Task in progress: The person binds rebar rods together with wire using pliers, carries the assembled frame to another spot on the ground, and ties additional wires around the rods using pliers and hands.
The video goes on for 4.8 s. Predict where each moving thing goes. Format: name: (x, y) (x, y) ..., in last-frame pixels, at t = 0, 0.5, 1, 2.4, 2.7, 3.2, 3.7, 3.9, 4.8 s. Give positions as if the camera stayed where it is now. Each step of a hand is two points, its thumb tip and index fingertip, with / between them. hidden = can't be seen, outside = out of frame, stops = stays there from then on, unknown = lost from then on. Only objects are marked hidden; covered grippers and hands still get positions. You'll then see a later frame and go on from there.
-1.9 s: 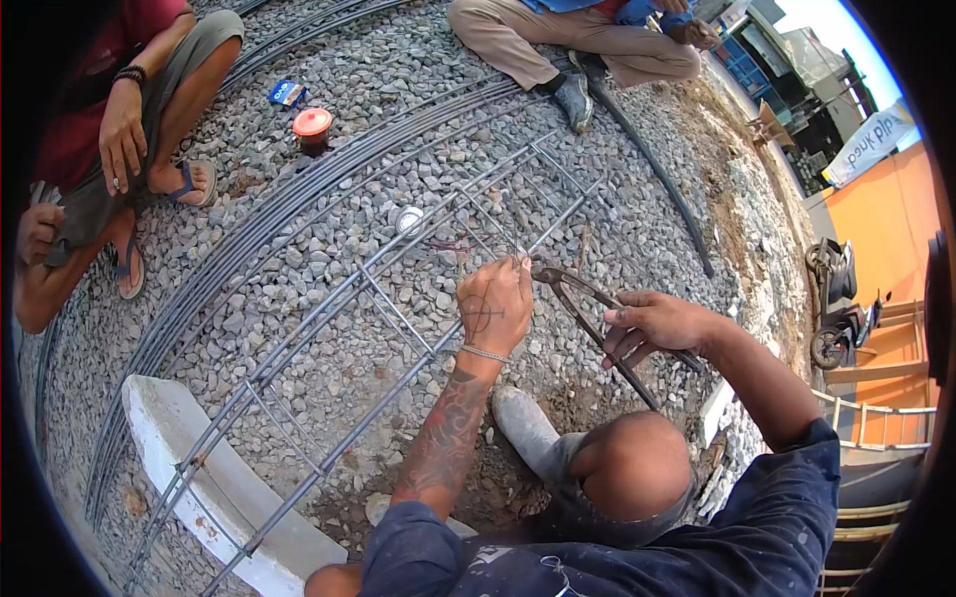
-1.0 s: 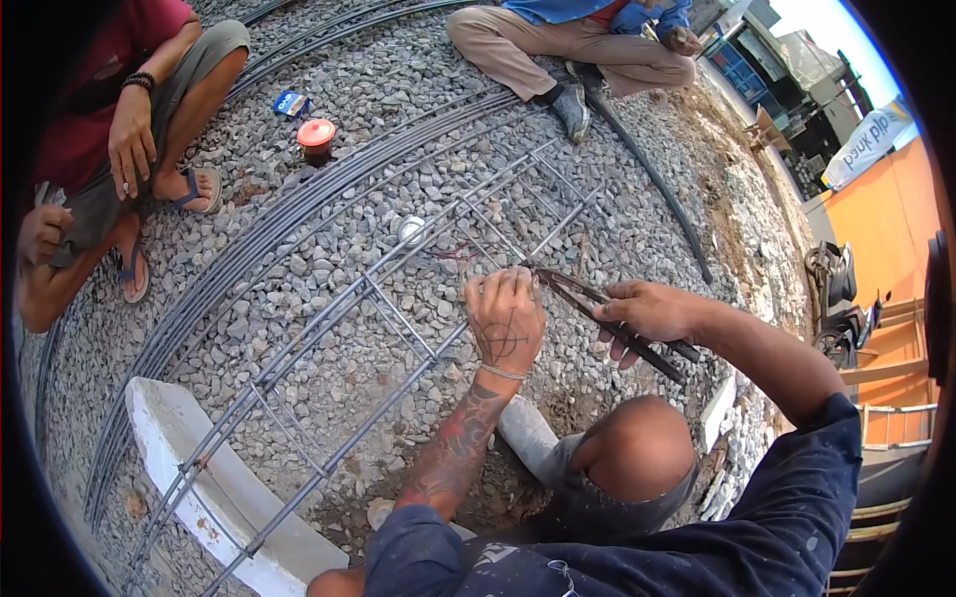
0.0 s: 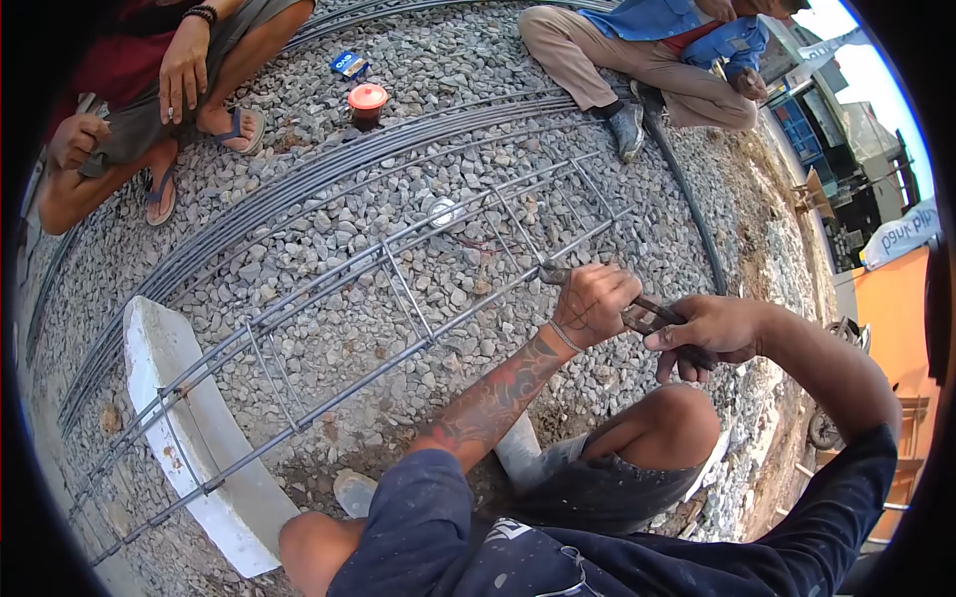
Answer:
long-handled steel pliers: (627, 309) (624, 284) (630, 312) (612, 303) (614, 326) (607, 309) (618, 313) (609, 293) (608, 314)
left hand: (647, 305)/(629, 293) (638, 297)/(628, 288) (650, 296)/(634, 300) (658, 321)/(659, 315) (652, 332)/(653, 320) (653, 324)/(649, 318) (649, 318)/(653, 307) (664, 316)/(668, 299) (643, 324)/(640, 321)
right hand: (651, 336)/(650, 333) (668, 304)/(683, 294) (654, 320)/(662, 348) (671, 344)/(677, 331) (655, 366)/(667, 362) (663, 356)/(676, 342) (655, 357)/(663, 354) (668, 341)/(676, 333) (644, 371)/(651, 360)

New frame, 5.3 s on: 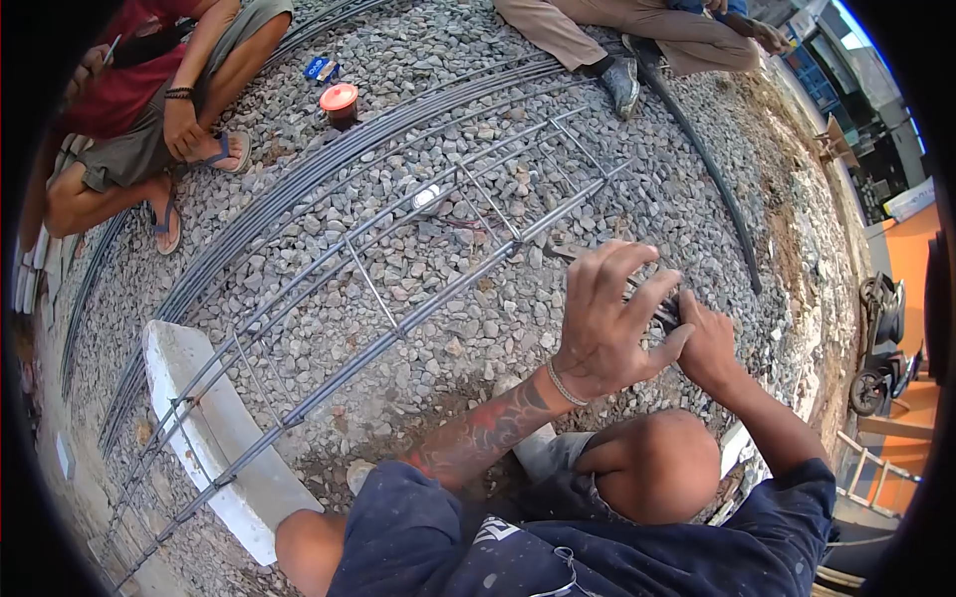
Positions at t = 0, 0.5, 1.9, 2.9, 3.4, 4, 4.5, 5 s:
long-handled steel pliers: (612, 278) (548, 330) (557, 357) stops
thin tie wire: hidden hidden (547, 309) hidden hidden (546, 302) (568, 296) (590, 287)
left hand: (667, 324)/(656, 277) (542, 314)/(537, 318) (522, 326)/(522, 329) (568, 319)/(558, 333) (539, 316)/(557, 324) (521, 327)/(533, 346) (540, 324)/(551, 341) (557, 331)/(575, 345)
right hand: (669, 324)/(678, 308) (575, 372)/(583, 352) (576, 283)/(565, 289) (579, 284)/(573, 277) (575, 258)/(565, 253) (570, 252)/(555, 255) (593, 239)/(579, 248) (621, 224)/(611, 229)

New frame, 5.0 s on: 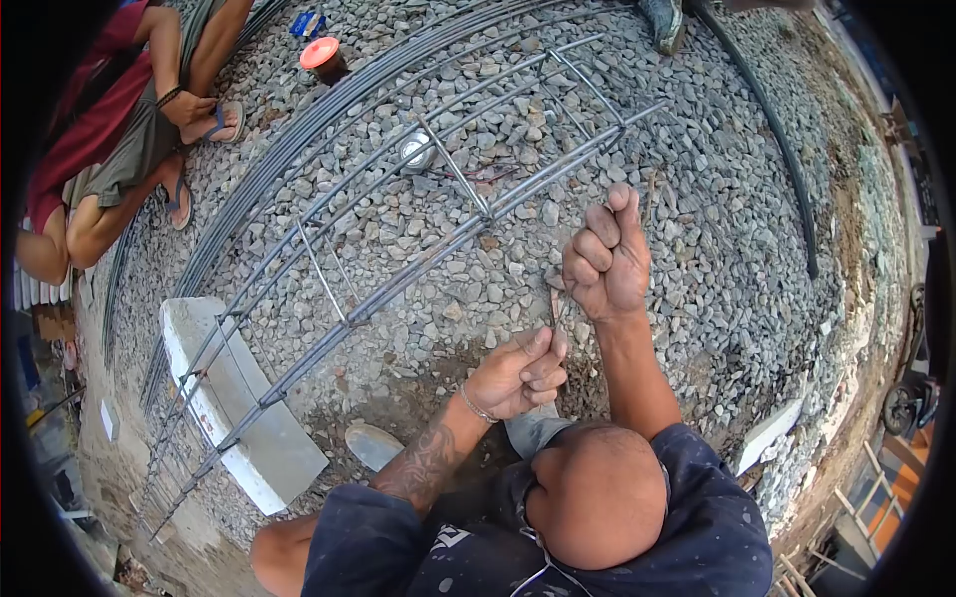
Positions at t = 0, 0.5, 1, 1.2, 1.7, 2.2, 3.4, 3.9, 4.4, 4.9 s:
thin tie wire: (583, 276) (555, 253) (576, 255) (574, 264) (603, 292) (494, 264) (315, 215) (301, 233) (300, 221) (304, 219)
left hand: (539, 325)/(560, 344) (525, 303)/(527, 300) (534, 304)/(544, 318) (540, 308)/(537, 308) (563, 342)/(577, 368) (497, 327)/(502, 321) (299, 195)/(309, 202) (283, 249)/(288, 236) (305, 235)/(292, 232) (299, 218)/(310, 230)
right hand: (633, 194)/(614, 201) (599, 201)/(572, 194) (618, 191)/(593, 191) (625, 201)/(611, 194) (647, 202)/(634, 205) (487, 186)/(461, 184) (329, 234)/(332, 230) (308, 230)/(325, 235) (294, 215)/(343, 235) (302, 219)/(337, 233)

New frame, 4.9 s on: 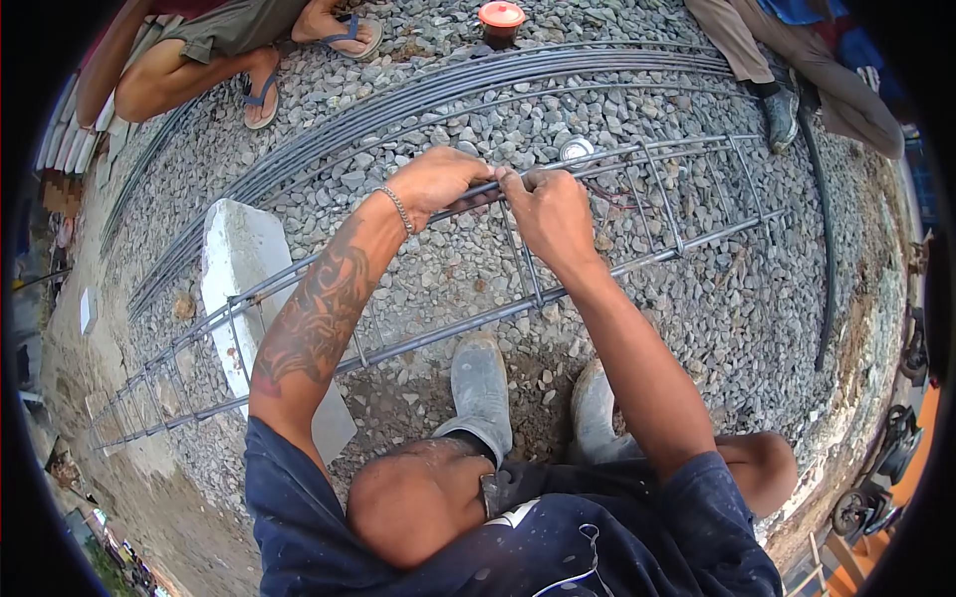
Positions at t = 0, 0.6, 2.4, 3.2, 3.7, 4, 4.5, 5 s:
long-handled steel pliers: (642, 368) (642, 368) (644, 345) (669, 180) (544, 89) (537, 84) (500, 52) (503, 43)
thin tie wire: (499, 176) (510, 160) (481, 139) (499, 152) hidden hidden hidden hidden
left hand: (497, 173)/(500, 190) (498, 168)/(495, 161) (479, 182)/(484, 167) (458, 147)/(482, 148) (578, 125)/(562, 84) (581, 117)/(547, 89) (556, 81)/(534, 81) (531, 45)/(524, 80)
right hand: (503, 176)/(525, 206) (532, 171)/(540, 175) (630, 381)/(644, 368) (755, 211)/(750, 194) (593, 53)/(576, 41) (567, 32)/(549, 23) outside outside

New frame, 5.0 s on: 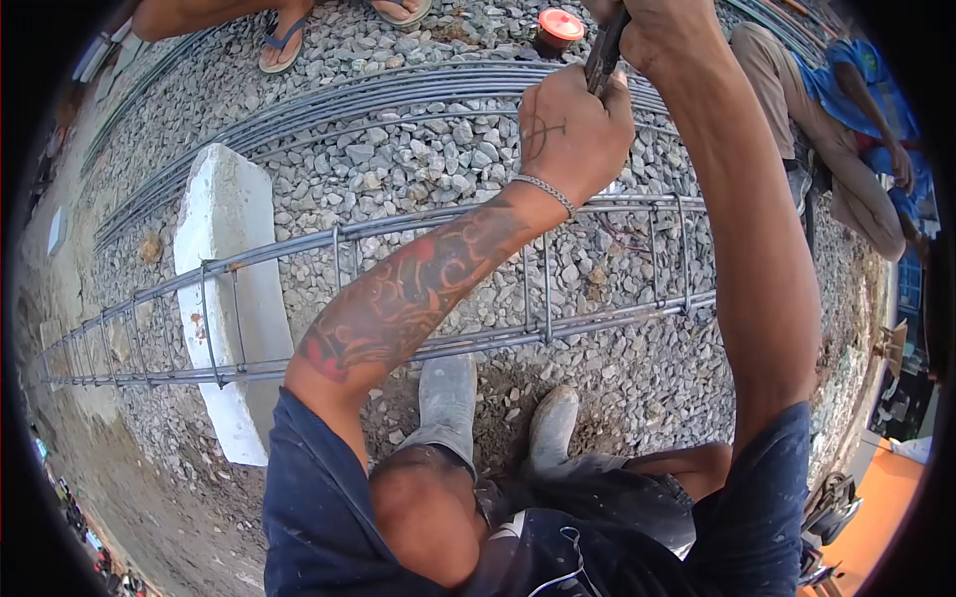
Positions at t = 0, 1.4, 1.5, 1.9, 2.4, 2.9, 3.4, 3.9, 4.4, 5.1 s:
long-handled steel pliers: (600, 72) (595, 107) (601, 88) (614, 85) (603, 62) (814, 269) (707, 399) (662, 375) (643, 368) (643, 368)
thin tie wire: hidden hidden hidden hidden hidden hidden (678, 399) (661, 363) (665, 371) (675, 397)
left hand: (620, 81)/(597, 112) (683, 106)/(659, 125) (664, 99)/(645, 115) (672, 97)/(643, 101) (664, 96)/(626, 65) (799, 239)/(779, 306) (688, 372)/(687, 385) (665, 335)/(667, 343) (664, 320)/(669, 329) (671, 401)/(666, 397)

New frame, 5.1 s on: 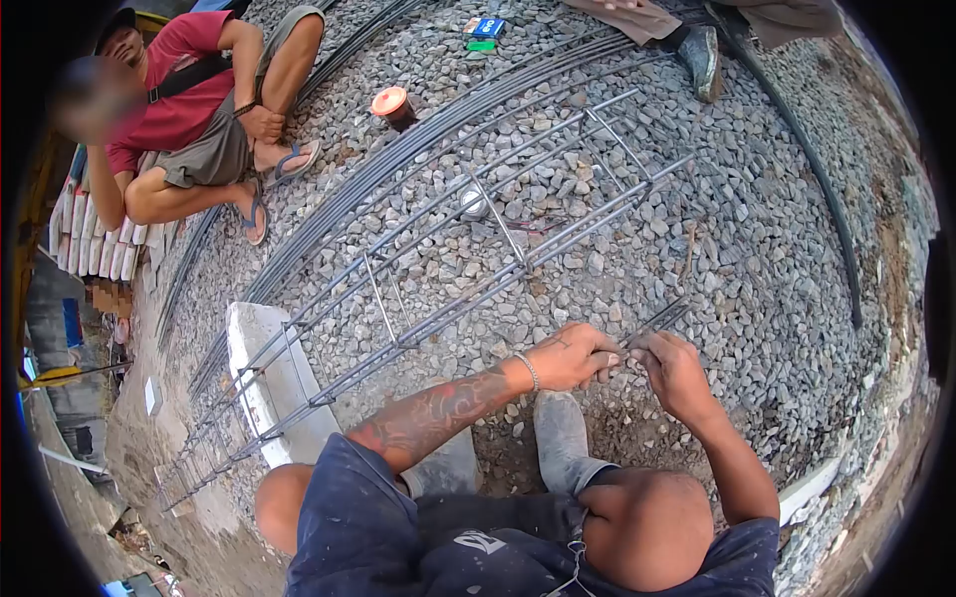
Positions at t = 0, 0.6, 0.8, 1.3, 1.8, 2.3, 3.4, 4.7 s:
thin tie wire: (626, 351) (577, 319) (550, 303) (512, 170) (483, 176) (482, 176) (480, 182) (477, 183)
left hand: (615, 357)/(619, 355) (546, 350)/(556, 339) (541, 299)/(559, 311) (466, 183)/(472, 173) (475, 172)/(483, 180) (468, 158)/(470, 167) (472, 190)/(464, 180) (474, 177)/(481, 190)
right hand: (643, 360)/(638, 354) (598, 328)/(592, 314) (545, 314)/(542, 296) (548, 170)/(548, 187) (490, 179)/(482, 188) (493, 191)/(498, 203) (482, 168)/(490, 200) (476, 166)/(478, 182)

